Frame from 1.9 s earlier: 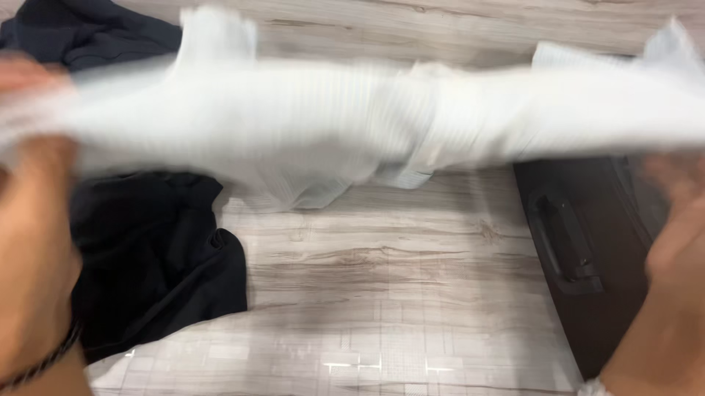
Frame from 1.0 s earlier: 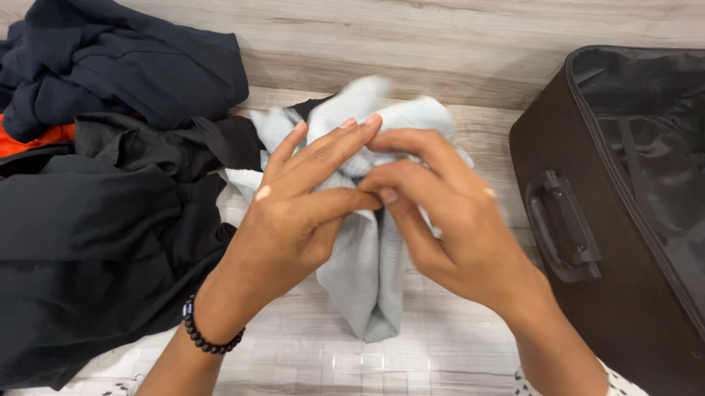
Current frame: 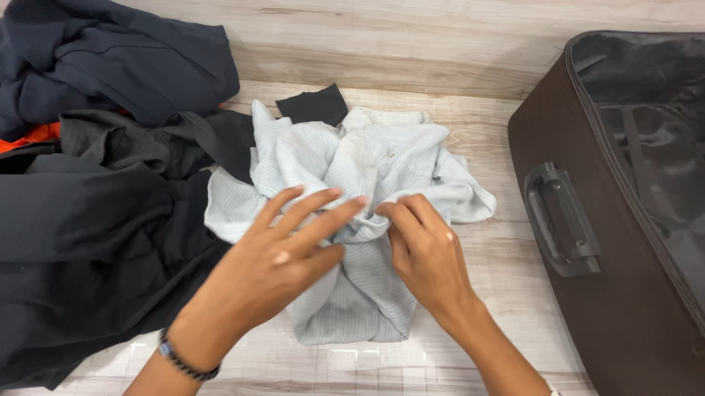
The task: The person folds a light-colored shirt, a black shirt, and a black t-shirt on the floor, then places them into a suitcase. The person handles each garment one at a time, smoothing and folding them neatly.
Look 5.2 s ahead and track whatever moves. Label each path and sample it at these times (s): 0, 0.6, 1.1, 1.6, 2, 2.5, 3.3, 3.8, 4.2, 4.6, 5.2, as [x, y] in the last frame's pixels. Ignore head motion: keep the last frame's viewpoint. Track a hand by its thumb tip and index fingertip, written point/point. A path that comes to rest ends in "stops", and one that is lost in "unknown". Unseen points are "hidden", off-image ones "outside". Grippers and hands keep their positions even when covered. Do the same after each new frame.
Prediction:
light blue striped shirt: [352, 220] [378, 198] [447, 166] [416, 155] [386, 247] [388, 245] [394, 267] [393, 232] [400, 224] [412, 219] outside
left hand: [332, 259]/[330, 257] [333, 183]/[352, 165] outside [254, 231]/[250, 227] [295, 298]/[281, 277] [300, 205]/[275, 206] [375, 383]/[396, 352] [309, 144]/[291, 106] [379, 308]/[389, 235] [390, 204]/[385, 173] [451, 189]/[445, 158]
right hand: [393, 222]/[384, 208] [373, 367]/[398, 316] outside [616, 233]/[606, 204] [483, 362]/[470, 326] [366, 369]/[345, 334] [413, 387]/[407, 380] [475, 155]/[468, 124] [419, 322]/[403, 226] [440, 220]/[430, 204] [632, 151]/[639, 122]

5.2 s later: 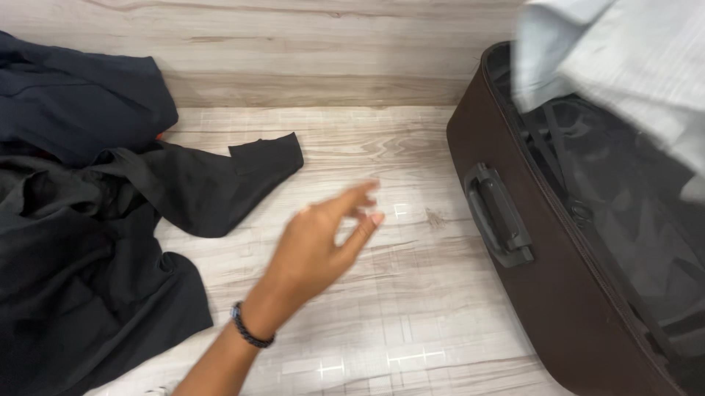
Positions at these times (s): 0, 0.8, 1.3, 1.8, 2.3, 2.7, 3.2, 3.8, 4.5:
light blue striped shirt: [628, 66] [589, 154] [581, 149] stops
black button-up shirt: [121, 181] [121, 181] [121, 181] [128, 214] [135, 214] [213, 233] [233, 219] [311, 246] [345, 253]
black t-shirt: [77, 297] [77, 297] [77, 297] [77, 297] [77, 297] [77, 297] [3, 353] [81, 330] [104, 303]
left hand: [380, 214]/[375, 182] [396, 271]/[400, 251] [242, 233]/[228, 208] [330, 279]/[339, 271] [341, 317]/[343, 309] [277, 277]/[279, 267] [228, 270]/[208, 234] [359, 335]/[357, 333] [341, 321]/[326, 266]
right hand: [549, 155]/[553, 128] [559, 124]/[569, 107] [275, 232]/[272, 214] [350, 218]/[341, 212] [323, 262]/[326, 255] [422, 216]/[426, 215] [430, 209]/[441, 201] [329, 257]/[327, 233] [355, 221]/[344, 221]

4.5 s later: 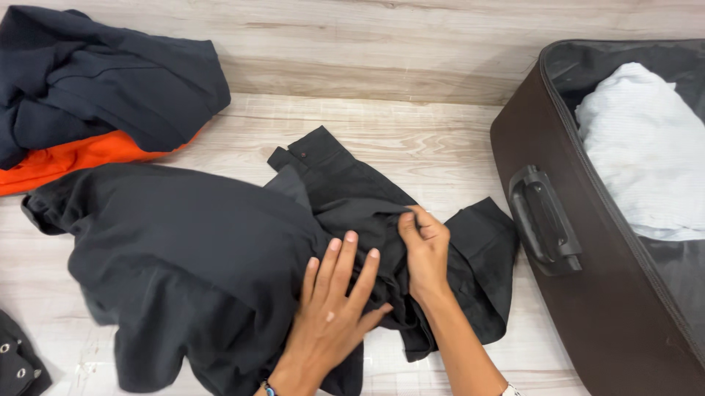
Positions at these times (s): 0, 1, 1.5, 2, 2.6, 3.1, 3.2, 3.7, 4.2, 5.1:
black button-up shirt: [386, 242] [420, 236] [391, 221] [366, 233] [350, 249] [386, 224] [385, 224] [372, 216] [372, 212] [365, 218]
black t-shirt: [193, 270] [151, 199] [71, 251] stops
left hand: [384, 309]/[376, 253] [160, 225]/[150, 188] [309, 269]/[289, 212] [277, 212]/[282, 221] [245, 207]/[255, 215] [308, 235]/[286, 195] [329, 252]/[303, 201] [247, 240]/[260, 201] [227, 241]/[241, 221] [325, 238]/[315, 209]
right hand: [403, 211]/[390, 210] [498, 225]/[478, 211] [478, 202]/[452, 186] [457, 209]/[448, 186] [384, 257]/[379, 254] [499, 196]/[485, 193] [495, 198]/[482, 192] [434, 234]/[437, 223] [500, 233]/[485, 228] [514, 230]/[501, 208]

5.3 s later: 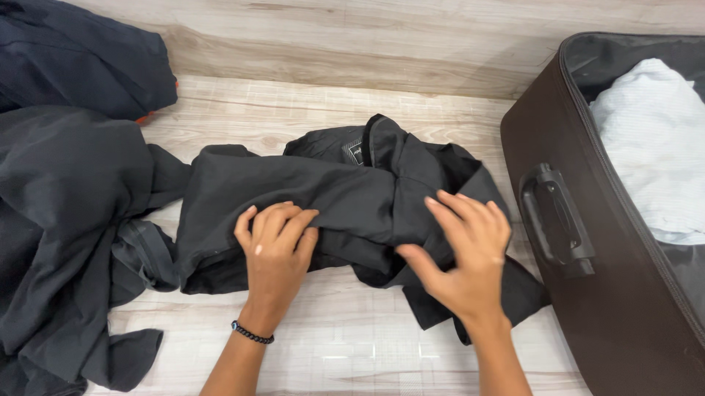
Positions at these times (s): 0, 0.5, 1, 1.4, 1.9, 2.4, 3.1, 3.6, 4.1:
black button-up shirt: [369, 215] [350, 220] [352, 216] [354, 227] [355, 244] [367, 272] [354, 232] [366, 247] [356, 239]
left hand: [313, 225]/[312, 213] [252, 215]/[256, 206] [291, 235]/[301, 218] [350, 301]/[360, 276] [315, 266]/[332, 260] [351, 271]/[332, 283] [230, 179]/[234, 173] [284, 196]/[286, 200] [258, 192]/[263, 191]
right hand: [421, 241]/[442, 207] [509, 209]/[508, 213] [399, 231]/[405, 221] [490, 224]/[478, 220] [409, 244]/[421, 208] [454, 241]/[451, 228] [471, 227]/[476, 208] [319, 316]/[315, 286] [309, 333]/[314, 282]

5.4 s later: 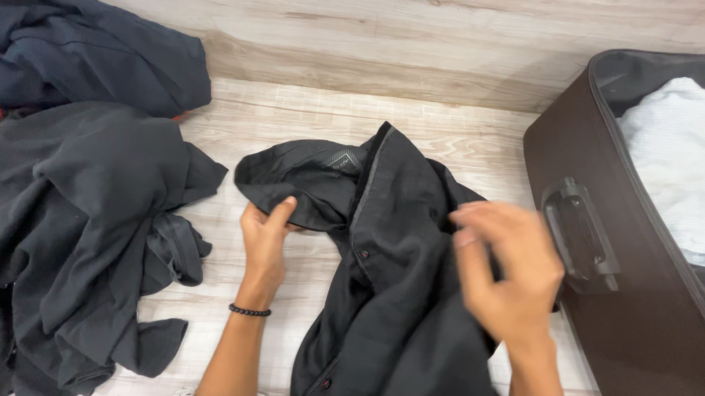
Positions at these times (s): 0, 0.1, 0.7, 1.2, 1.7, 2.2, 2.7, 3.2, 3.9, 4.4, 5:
black button-up shirt: [397, 259] [406, 236] [416, 254] [424, 258] [415, 269] [392, 258] [387, 227] [395, 226] [394, 218] [358, 248] [359, 233]
left hand: [290, 198]/[290, 192] [301, 199]/[301, 193] [286, 191]/[287, 200] [337, 213]/[317, 186] [348, 232]/[323, 198] [267, 185]/[263, 174] [290, 204]/[272, 175] [292, 200]/[332, 194] [202, 199]/[217, 191] [185, 212]/[186, 216] [357, 216]/[330, 172]
right hand: [461, 242]/[460, 234] [381, 303]/[375, 276] [397, 258]/[410, 253] [443, 175]/[470, 148] [408, 204]/[418, 206] [513, 161]/[511, 155] [472, 188]/[503, 156] [454, 255]/[456, 216] [527, 221]/[511, 221] [491, 239]/[475, 242] [501, 168]/[497, 168]

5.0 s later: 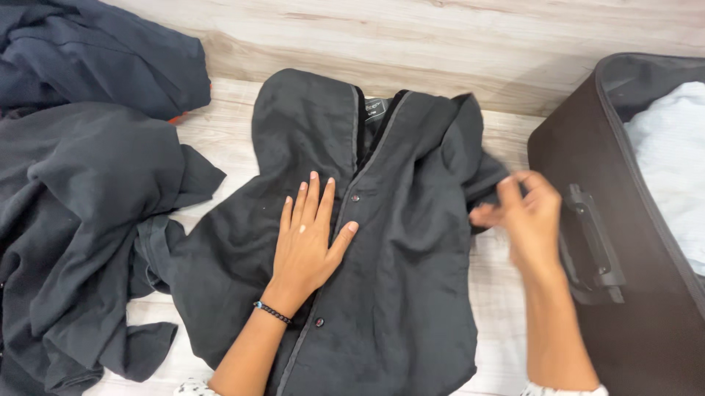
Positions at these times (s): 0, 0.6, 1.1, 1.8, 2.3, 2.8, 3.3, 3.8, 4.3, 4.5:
black button-up shirt: [358, 242] [349, 246] [352, 259] [347, 261] [349, 263] [449, 150] [373, 214] [375, 214] [367, 215] [365, 242]
left hand: [355, 224]/[328, 179] [358, 230]/[325, 186] [365, 280]/[333, 237] [303, 224]/[316, 202] [324, 228]/[337, 220] [299, 221]/[314, 181] [312, 336]/[294, 355] [375, 239]/[364, 204] [340, 243]/[333, 190] [311, 215]/[297, 174]
right hand: [504, 177]/[500, 177] [451, 187]/[462, 161] [469, 192]/[488, 181] [357, 298]/[350, 284] outside [435, 140]/[455, 107] [415, 314]/[411, 286] [453, 241]/[472, 223] [476, 274]/[489, 247] [468, 334]/[463, 313]

